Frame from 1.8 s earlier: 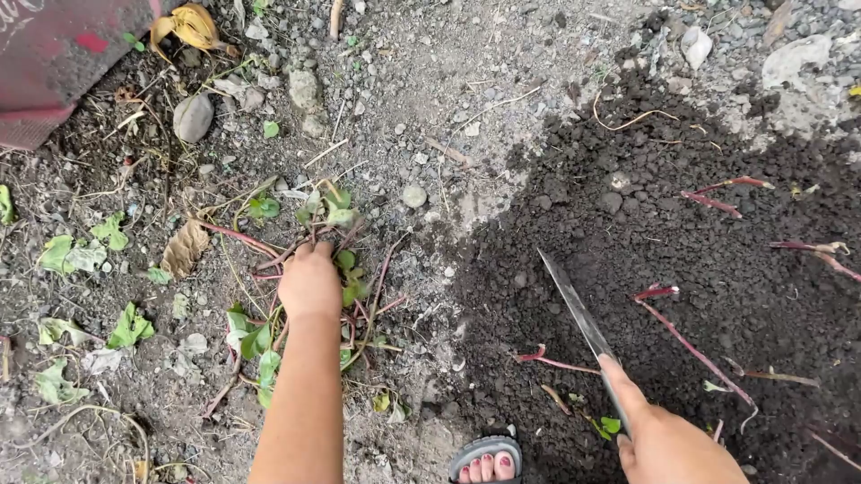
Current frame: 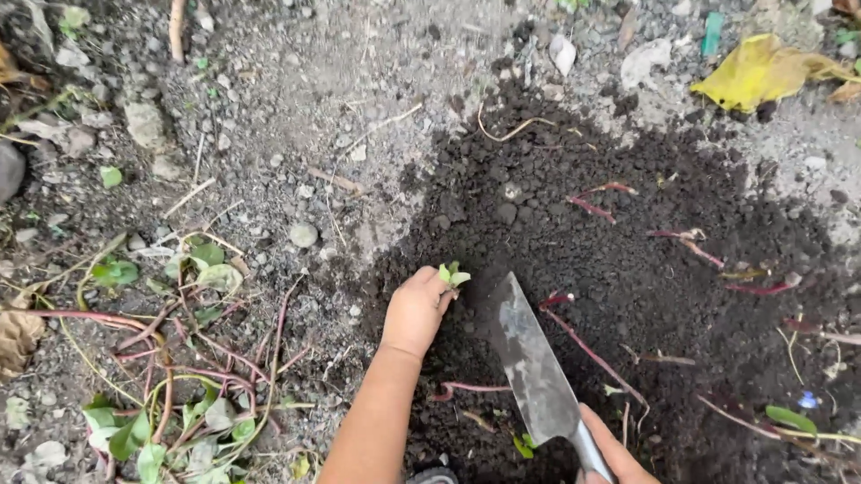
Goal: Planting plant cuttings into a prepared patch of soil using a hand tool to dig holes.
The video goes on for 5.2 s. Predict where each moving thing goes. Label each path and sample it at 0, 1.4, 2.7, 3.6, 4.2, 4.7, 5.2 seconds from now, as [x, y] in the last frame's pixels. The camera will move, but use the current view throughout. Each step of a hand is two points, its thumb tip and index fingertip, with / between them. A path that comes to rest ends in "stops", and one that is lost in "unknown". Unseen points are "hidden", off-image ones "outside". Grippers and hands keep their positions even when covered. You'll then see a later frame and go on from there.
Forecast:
steel cleaver knife: [541, 376] [538, 248] [544, 345] [550, 329] [537, 303] [529, 334] [540, 307]
small cutting with pale green leaves: [452, 277] [471, 296] stops
left hand: [450, 289]/[445, 288] [460, 295]/[454, 293] [467, 311]/[455, 261] [456, 325]/[440, 270] [454, 317]/[444, 266] [440, 316]/[437, 277] [459, 322]/[442, 262]
right hand: [579, 448]/[574, 402] [573, 369]/[563, 297] [593, 445]/[582, 374] [604, 445]/[597, 369] [591, 418]/[577, 344] [585, 434]/[571, 362] [601, 421]/[588, 344]

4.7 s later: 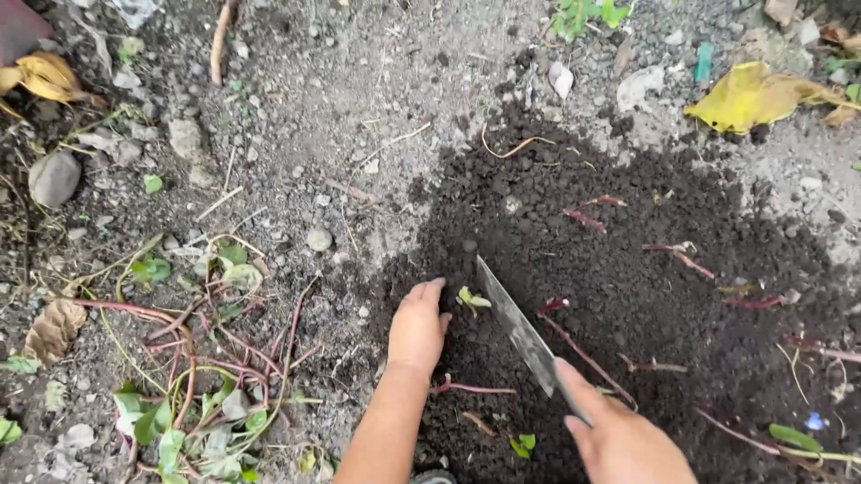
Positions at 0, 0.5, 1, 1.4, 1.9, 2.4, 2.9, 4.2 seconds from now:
steel cleaver knife: [523, 335] [533, 308] [529, 341] [537, 365] [541, 331] [527, 313] [527, 328] [552, 396]
left hand: [443, 319]/[441, 282] [460, 325]/[446, 268] [451, 316]/[448, 279] [446, 322]/[442, 284] [448, 312]/[443, 287] [455, 316]/[450, 272] [452, 334]/[449, 278] [454, 401]/[450, 396]
right hand: [573, 429]/[562, 362] [587, 415]/[577, 343] [585, 438]/[573, 366] [589, 460]/[579, 388] [597, 429]/[583, 359] [578, 412]/[570, 346] [584, 412]/[570, 352] outside/[607, 428]

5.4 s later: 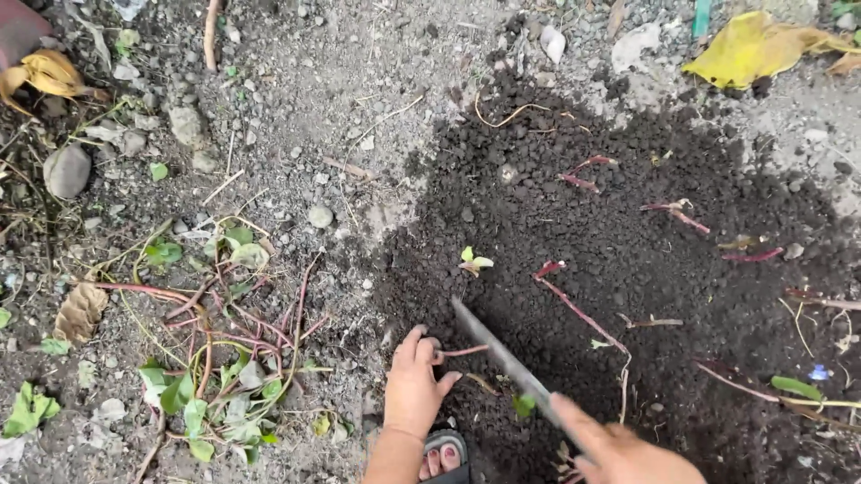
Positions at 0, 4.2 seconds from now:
steel cleaver knife: [509, 363] [576, 415]
left hand: [455, 377]/[437, 351] [496, 427]/[500, 375]
right hand: [565, 481]/[551, 400] outside/[612, 459]

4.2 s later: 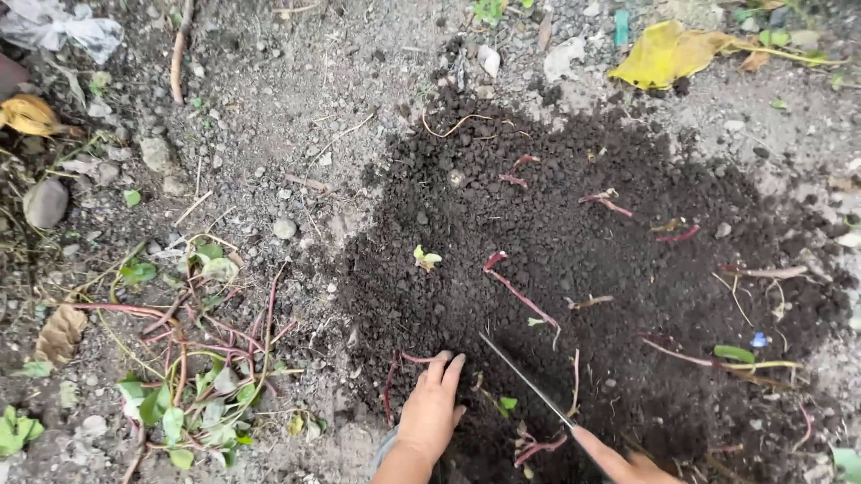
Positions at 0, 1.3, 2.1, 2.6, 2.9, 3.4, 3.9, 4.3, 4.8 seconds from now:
steel cleaver knife: [531, 387] [503, 458] [457, 340] [451, 304] [453, 308] [452, 307] [456, 309] [448, 303] [321, 265]
curved orange-red stem cutting: [159, 313] [159, 313] [159, 313] [159, 313] [159, 313] [159, 313] [152, 305] [182, 300] [165, 111]
broad green leaf: hidden hidden hidden hidden hidden hidden hidden [228, 350] [175, 244]
left hand: [459, 406]/[459, 357] [364, 464]/[355, 461] [217, 291]/[215, 292] [185, 343]/[213, 326] [195, 319]/[196, 316] [203, 311]/[197, 319] [167, 314]/[160, 323] [183, 323]/[186, 335] [94, 202]/[123, 191]
right hand: [597, 479]/[565, 423] [542, 444]/[541, 443] [543, 361]/[493, 334] [516, 395]/[492, 315] [537, 373]/[496, 318] [538, 367]/[495, 315] [529, 394]/[499, 317] [533, 363]/[492, 313] [428, 360]/[374, 305]

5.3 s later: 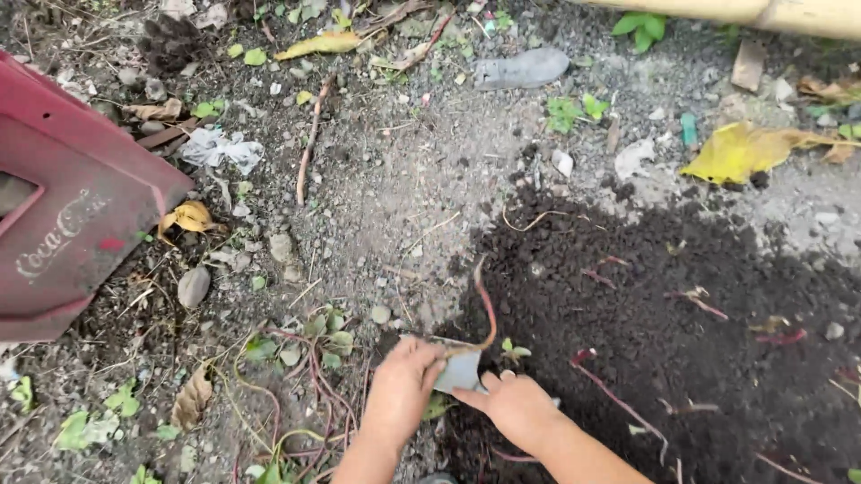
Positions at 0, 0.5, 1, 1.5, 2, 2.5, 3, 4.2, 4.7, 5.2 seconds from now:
steel cleaver knife: [459, 370] [383, 365] stops
curved orange-red stem cutting: [490, 329] [485, 337] [446, 327] [459, 330] [412, 323] [400, 387] [412, 301] [306, 344] [410, 294] [429, 297]
broad green leaf: [433, 406] [402, 390] [388, 387] [435, 400] [450, 397] [441, 430] [412, 436] [418, 424] hidden hidden
left hand: [440, 361]/[447, 358] [415, 355]/[425, 351] [376, 342]/[381, 329] [445, 335]/[436, 340] [408, 320]/[407, 329] [357, 305]/[375, 299] [411, 388]/[404, 367] [374, 334]/[363, 336] [410, 378]/[408, 371] [408, 392]/[423, 374]
right hand: [497, 403]/[453, 391] [504, 318]/[481, 293] [497, 319]/[489, 309] [460, 325]/[454, 319] [482, 300]/[468, 304] [405, 395]/[405, 390] [414, 353]/[407, 370] [427, 391]/[415, 400] [407, 252]/[400, 216] [431, 332]/[406, 320]

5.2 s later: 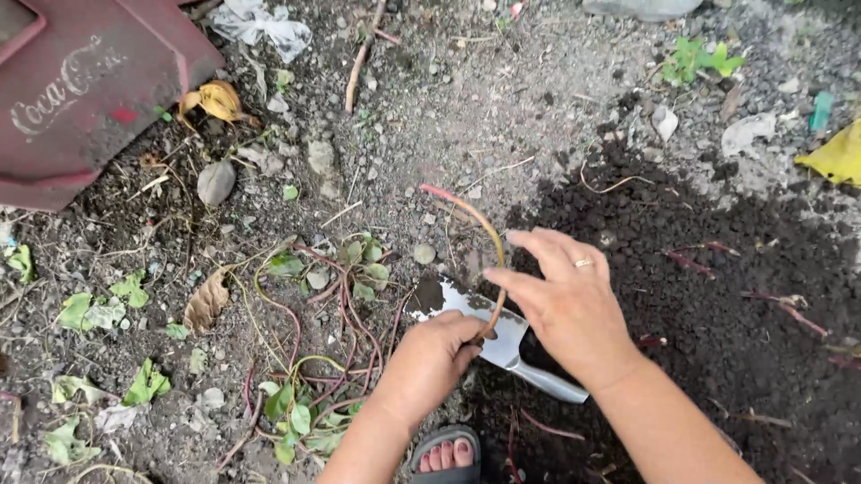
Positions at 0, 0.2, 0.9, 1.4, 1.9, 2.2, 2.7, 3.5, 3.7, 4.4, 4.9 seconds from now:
steel cleaver knife: [500, 342] [500, 342] [500, 342] [500, 342] [500, 342] [500, 342] [500, 342] [500, 342] [498, 289] [625, 258] [742, 230]
curved orange-red stem cutting: [498, 249] [488, 313] [499, 304] [480, 359] [535, 335] [532, 300] [509, 289] [550, 318] [545, 286] [552, 145] [551, 216]
left hand: [470, 353]/[493, 337] [467, 345]/[479, 307] [495, 311]/[484, 318] [477, 360]/[464, 372] [487, 300]/[493, 294] [540, 317]/[533, 302] [517, 297]/[503, 290] [545, 362]/[549, 345] [555, 325]/[532, 321] [605, 170]/[601, 154] [582, 237]/[576, 233]
right hand: [516, 292]/[492, 273] [508, 316]/[498, 306] [509, 307]/[505, 303] [498, 369]/[500, 379] [553, 316]/[534, 303] [540, 303]/[531, 296] [510, 362]/[498, 323] [534, 362]/[526, 351] [543, 380]/[539, 377] unknown

